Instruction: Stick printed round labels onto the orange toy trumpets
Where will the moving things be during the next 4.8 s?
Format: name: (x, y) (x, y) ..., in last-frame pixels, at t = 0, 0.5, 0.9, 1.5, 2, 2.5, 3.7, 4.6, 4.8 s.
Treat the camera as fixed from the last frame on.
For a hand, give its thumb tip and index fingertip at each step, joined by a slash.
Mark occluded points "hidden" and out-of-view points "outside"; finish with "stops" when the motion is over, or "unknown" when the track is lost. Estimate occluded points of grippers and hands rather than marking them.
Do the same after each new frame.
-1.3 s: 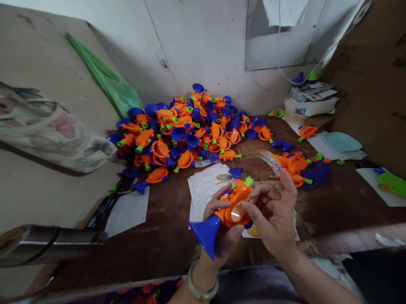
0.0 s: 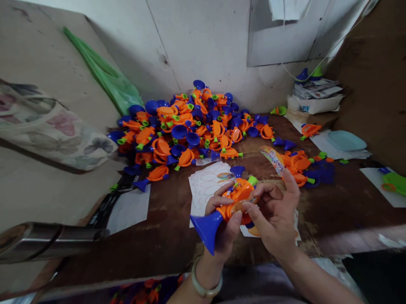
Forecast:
orange toy trumpet with blue bell: (235, 203) (233, 206) (232, 205) (255, 185) (235, 202) (235, 204) (229, 205) (154, 221) (154, 221)
orange toy trumpet with blue bell: (240, 178) (240, 178) (240, 178) hidden hidden hidden hidden (251, 173) (252, 174)
orange oval label: (241, 207) (239, 208) (236, 206) hidden hidden hidden hidden (153, 219) (153, 219)
colorful oval label: (273, 159) (270, 154) (288, 150) (322, 160) (253, 207) (238, 207) (232, 208) hidden hidden
left hand: (238, 212)/(231, 205) (238, 216)/(232, 212) (233, 215)/(226, 209) (239, 220)/(234, 198) (234, 212)/(226, 189) (241, 222)/(231, 192) (231, 213)/(229, 197) (227, 221)/(228, 201) (225, 217)/(228, 202)
right hand: (246, 201)/(279, 171) (248, 192)/(272, 167) (249, 189)/(277, 165) (255, 195)/(296, 176) (253, 199)/(259, 194) (243, 195)/(250, 196) (235, 194)/(237, 194) (248, 182)/(247, 162) (247, 186)/(246, 177)

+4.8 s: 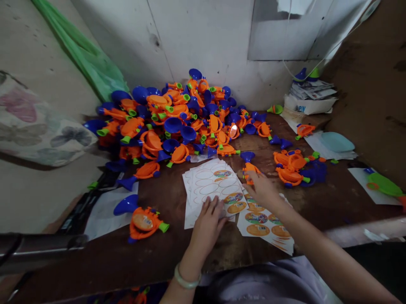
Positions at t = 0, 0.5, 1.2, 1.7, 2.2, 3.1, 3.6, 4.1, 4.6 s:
orange toy trumpet with blue bell: (251, 173) (253, 175) (253, 175) (253, 175) (253, 175) (253, 175) (251, 172) (247, 210) (241, 202)
white sheet of oval labels: (213, 200) (214, 202) (225, 284) (231, 293) (227, 276) (219, 246) (250, 233) (261, 272) (261, 272)
orange oval label: (236, 208) (235, 204) (240, 253) (242, 254) (237, 246) (255, 271) (243, 211) (234, 168) (264, 205)
colorful oval label: (233, 198) (230, 195) (227, 247) (228, 247) (247, 215) (273, 296) (255, 154) (251, 155) (298, 154)
left hand: (222, 216)/(224, 201) (220, 212)/(220, 197) (209, 214)/(214, 204) (213, 207)/(217, 200) (201, 198)/(203, 193) (211, 196)/(215, 194) (247, 201)/(251, 197) (237, 203)/(237, 190) (244, 219)/(225, 185)
right hand: (245, 184)/(243, 175) (236, 194)/(235, 185) (244, 238)/(229, 234) (249, 248)/(234, 249) (245, 232)/(251, 213) outside/(256, 277) (243, 174)/(255, 153) (254, 205)/(264, 153) (270, 195)/(308, 163)

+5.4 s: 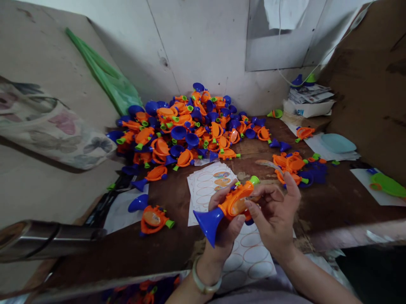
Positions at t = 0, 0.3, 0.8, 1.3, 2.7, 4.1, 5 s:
orange toy trumpet with blue bell: (236, 202) (235, 201) (235, 202) (234, 202) (229, 199) (199, 201) (171, 210)
orange oval label: (240, 206) (240, 205) (240, 205) (235, 201) hidden hidden (171, 208)
colorful oval label: (268, 165) (267, 164) (265, 158) (270, 150) (233, 202) (204, 202) hidden
left hand: (239, 216)/(225, 193) (236, 211)/(226, 192) (236, 212)/(224, 194) (228, 203)/(221, 187) (234, 211)/(224, 191) (202, 208)/(198, 196) (237, 289)/(245, 241)
right hand: (249, 200)/(283, 173) (248, 200)/(280, 173) (250, 190)/(275, 164) (250, 186)/(270, 160) (236, 193)/(239, 192) (246, 182)/(258, 163) (229, 202)/(222, 187)

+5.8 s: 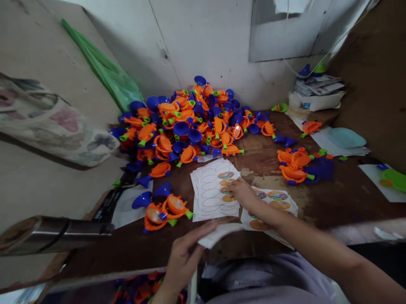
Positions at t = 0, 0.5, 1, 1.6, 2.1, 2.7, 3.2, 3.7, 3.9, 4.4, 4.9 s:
white sheet of oval labels: (221, 234) (170, 181) (216, 178) (212, 161) stops
white sheet of oval labels: (217, 193) (217, 191) (257, 153) (222, 199) (229, 205) (229, 211) (228, 212) (226, 211) (227, 207) (226, 212) (226, 199)
orange oval label: (226, 182) hidden hidden (229, 184) (237, 193) (233, 198) (229, 197) (224, 188) (224, 189) (222, 188) (217, 173)
colorful oval label: (226, 176) (229, 175) (229, 175) (227, 173) (232, 185) hidden hidden hidden hidden (232, 177) (224, 162)
left hand: (204, 237)/(213, 227) (166, 192)/(167, 193) (218, 199)/(221, 189) (219, 198)/(216, 197) (216, 204)/(212, 205) (231, 191)/(230, 184) (230, 195)/(228, 188) (225, 181)/(220, 175) (230, 182)/(225, 176) (232, 182)/(224, 180) (226, 171)/(218, 172)
right hand: (217, 192)/(216, 183) (218, 191)/(217, 185) (261, 166)/(255, 170) (241, 193)/(233, 190) (238, 189)/(237, 191) (234, 195)/(229, 195) (237, 200)/(226, 202) (240, 204)/(228, 198) (240, 195)/(233, 179) (242, 200)/(230, 194) (237, 198)/(227, 189)

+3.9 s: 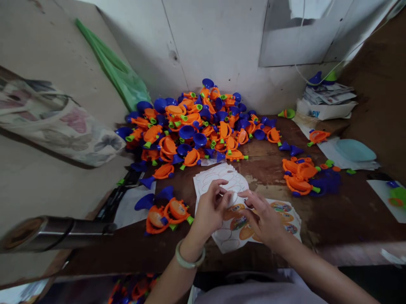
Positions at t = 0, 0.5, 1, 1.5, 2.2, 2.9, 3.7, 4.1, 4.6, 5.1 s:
orange toy trumpet with blue bell: (235, 155) (235, 155) (235, 155) (235, 155) (235, 155) (229, 191) (235, 189) stops
white sheet of oval labels: (233, 225) (232, 229) (231, 214) (229, 206) (219, 196) (213, 178) stops
orange oval label: (233, 212) (232, 214) (226, 202) (225, 195) (239, 174) (253, 151) (238, 193) stops
colorful oval label: hidden (243, 202) (235, 190) (245, 166) (249, 136) (276, 133) (258, 156) (259, 160) stops
left hand: (235, 193)/(230, 186) (236, 193)/(229, 189) (232, 181)/(222, 180) (228, 173)/(221, 174) (236, 181)/(239, 179) (230, 193)/(225, 179) (240, 206)/(224, 181) (239, 198)/(224, 181) (238, 196)/(224, 181) (235, 194)/(223, 181)
right hand: (244, 207)/(239, 192) (245, 212)/(234, 206) (241, 208)/(232, 200) (237, 197)/(240, 183) (244, 158)/(250, 139) (255, 175)/(280, 143) (247, 187)/(267, 162) (248, 188)/(269, 164) stops

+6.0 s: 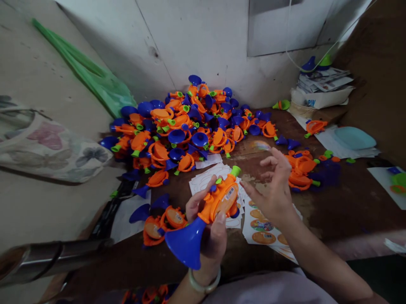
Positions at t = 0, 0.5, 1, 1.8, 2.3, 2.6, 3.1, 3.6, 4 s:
orange toy trumpet with blue bell: (221, 199) (228, 189) (230, 196) (232, 195) (231, 195) (230, 196) (230, 203) (161, 213) (166, 211)
white sheet of oval labels: (203, 186) (203, 186) (203, 186) (203, 186) (203, 186) (203, 186) (203, 186) (203, 186) (205, 211)
orange oval label: (226, 201) hidden hidden hidden hidden hidden hidden hidden (167, 209)
colorful oval label: (261, 146) (238, 164) (239, 203) (237, 199) (237, 198) (236, 199) (235, 208) hidden hidden
left hand: (223, 210)/(208, 195) (243, 209)/(225, 182) (235, 211)/(222, 186) (236, 207)/(228, 189) (235, 204)/(228, 190) (235, 205)/(227, 192) (234, 212)/(225, 193) (181, 224)/(180, 208) (210, 216)/(212, 202)
right hand: (238, 184)/(262, 155) (238, 204)/(252, 172) (240, 192)/(247, 190) (241, 189)/(249, 189) (241, 189)/(247, 189) (240, 187)/(243, 189) (242, 185)/(269, 154) (241, 202)/(241, 194) (237, 199)/(233, 189)

